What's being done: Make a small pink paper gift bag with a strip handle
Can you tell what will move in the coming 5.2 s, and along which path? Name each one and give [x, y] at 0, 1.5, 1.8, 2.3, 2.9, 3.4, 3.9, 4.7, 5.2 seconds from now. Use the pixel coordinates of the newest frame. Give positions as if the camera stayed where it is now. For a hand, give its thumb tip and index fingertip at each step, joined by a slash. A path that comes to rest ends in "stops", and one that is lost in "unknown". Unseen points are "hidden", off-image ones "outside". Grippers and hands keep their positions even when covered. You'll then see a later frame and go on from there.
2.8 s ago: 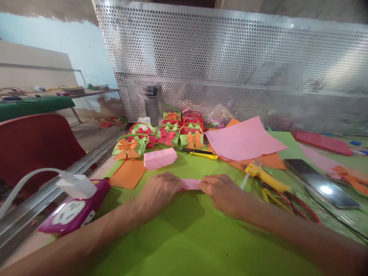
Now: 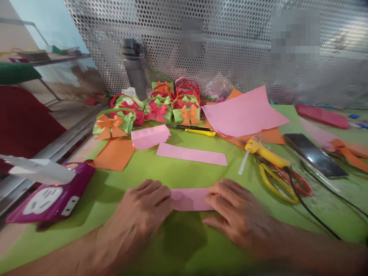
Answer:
left hand: [167, 201]/[169, 212] [163, 195]/[163, 206] [163, 194]/[164, 206] [173, 199]/[171, 210] [172, 197]/[168, 210] [173, 196]/[169, 206] [170, 193]/[169, 205] stops
right hand: [206, 215]/[208, 209] [219, 194]/[224, 206] [219, 195]/[225, 207] [214, 204]/[211, 207] [215, 198]/[219, 211] [215, 196]/[219, 207] [215, 195]/[219, 206] [217, 195]/[221, 206] [218, 196]/[222, 208]

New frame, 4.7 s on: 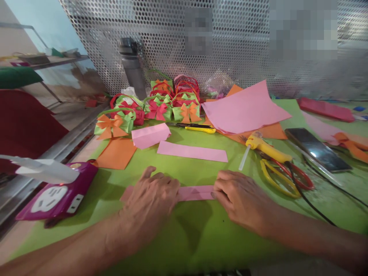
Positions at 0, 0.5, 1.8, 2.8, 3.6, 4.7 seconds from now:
folded pink paper strip: [191, 193] [190, 193] [189, 192] [188, 193] [187, 192] [185, 198]
left hand: [173, 189]/[171, 201] [174, 190]/[172, 199] [183, 197]/[188, 200] [182, 196]/[181, 203] [180, 194]/[185, 201] [169, 202]/[169, 209]
right hand: [217, 191]/[221, 202] [219, 192]/[223, 203] [218, 208]/[204, 198] [201, 196]/[210, 209] [222, 195]/[239, 209] [207, 199]/[207, 204]

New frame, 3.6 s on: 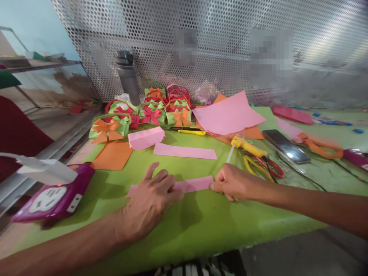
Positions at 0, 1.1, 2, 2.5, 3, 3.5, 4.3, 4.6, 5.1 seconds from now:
folded pink paper strip: [183, 186] [181, 191] [175, 193] stops
left hand: [176, 188]/[181, 195] [167, 195]/[167, 201] [154, 193]/[149, 203] [147, 195]/[142, 204] [148, 194]/[141, 204] [148, 194]/[142, 203] [140, 202]/[186, 196] [129, 207]/[164, 203] [119, 209]/[136, 197]
right hand: [213, 187]/[227, 196] [200, 190]/[200, 195] [195, 190]/[201, 196] stops

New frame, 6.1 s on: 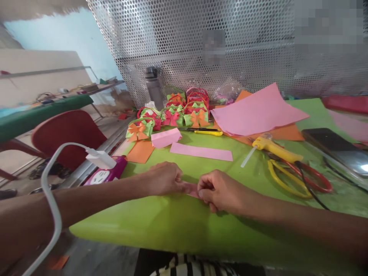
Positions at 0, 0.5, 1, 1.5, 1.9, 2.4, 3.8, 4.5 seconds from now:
folded pink paper strip: [191, 189] [189, 188] [185, 188] [179, 186] [178, 187] [185, 189] [195, 188] [199, 186]
left hand: [192, 190]/[170, 186] [189, 191]/[169, 187] [177, 189]/[161, 193] [160, 184]/[146, 185] [151, 181]/[138, 185] unknown
right hand: [203, 195]/[203, 200] [202, 196]/[202, 202] [202, 196]/[205, 202] [202, 197]/[204, 204] [202, 198]/[204, 204] [203, 195]/[203, 202] [218, 192]/[217, 200] [223, 190]/[219, 190]

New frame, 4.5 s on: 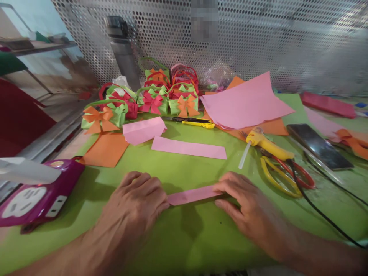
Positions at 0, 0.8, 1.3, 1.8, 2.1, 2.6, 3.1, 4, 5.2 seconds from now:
folded pink paper strip: [191, 195] [188, 200] [187, 200] [188, 200] [191, 199] [192, 201] [190, 202] [200, 210] [198, 210]
left hand: [167, 196]/[160, 208] [164, 201]/[157, 213] [160, 195]/[153, 209] [158, 197]/[154, 210] [157, 198]/[173, 199] [150, 211]/[186, 210] [150, 214]/[188, 211] [183, 213]/[199, 212] [179, 213]/[185, 217]
right hand: [219, 197]/[215, 198] [221, 195]/[221, 209] [221, 193]/[222, 207] [222, 193]/[224, 203] [222, 191]/[223, 202] [218, 192]/[220, 195] [215, 212]/[203, 203] [214, 206]/[227, 217] [233, 206]/[255, 220]

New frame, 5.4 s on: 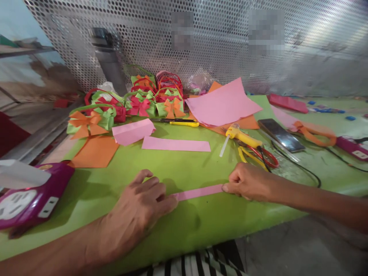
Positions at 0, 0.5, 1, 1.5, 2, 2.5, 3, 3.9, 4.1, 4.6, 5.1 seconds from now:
folded pink paper strip: [190, 194] [191, 198] [172, 202] [170, 203] [169, 203] [170, 203] [173, 204] [171, 204] [171, 201] [173, 202] [174, 199]
left hand: [170, 197]/[177, 202] [185, 199]/[190, 200] [145, 204]/[145, 209] [142, 210]/[150, 212] [139, 209]/[143, 217] [142, 212]/[148, 215] [154, 205]/[151, 215] [148, 204]/[141, 216] [147, 200]/[143, 209] [145, 201]/[146, 207] [147, 198]/[143, 208]
right hand: [225, 186]/[244, 195] [197, 199]/[203, 200] [196, 198]/[203, 200] [197, 198]/[204, 200] [197, 197]/[203, 200] [198, 198]/[203, 201] [197, 197]/[203, 202] [197, 198]/[204, 203] [197, 198]/[204, 204] [200, 197]/[208, 197] [201, 196]/[202, 196]

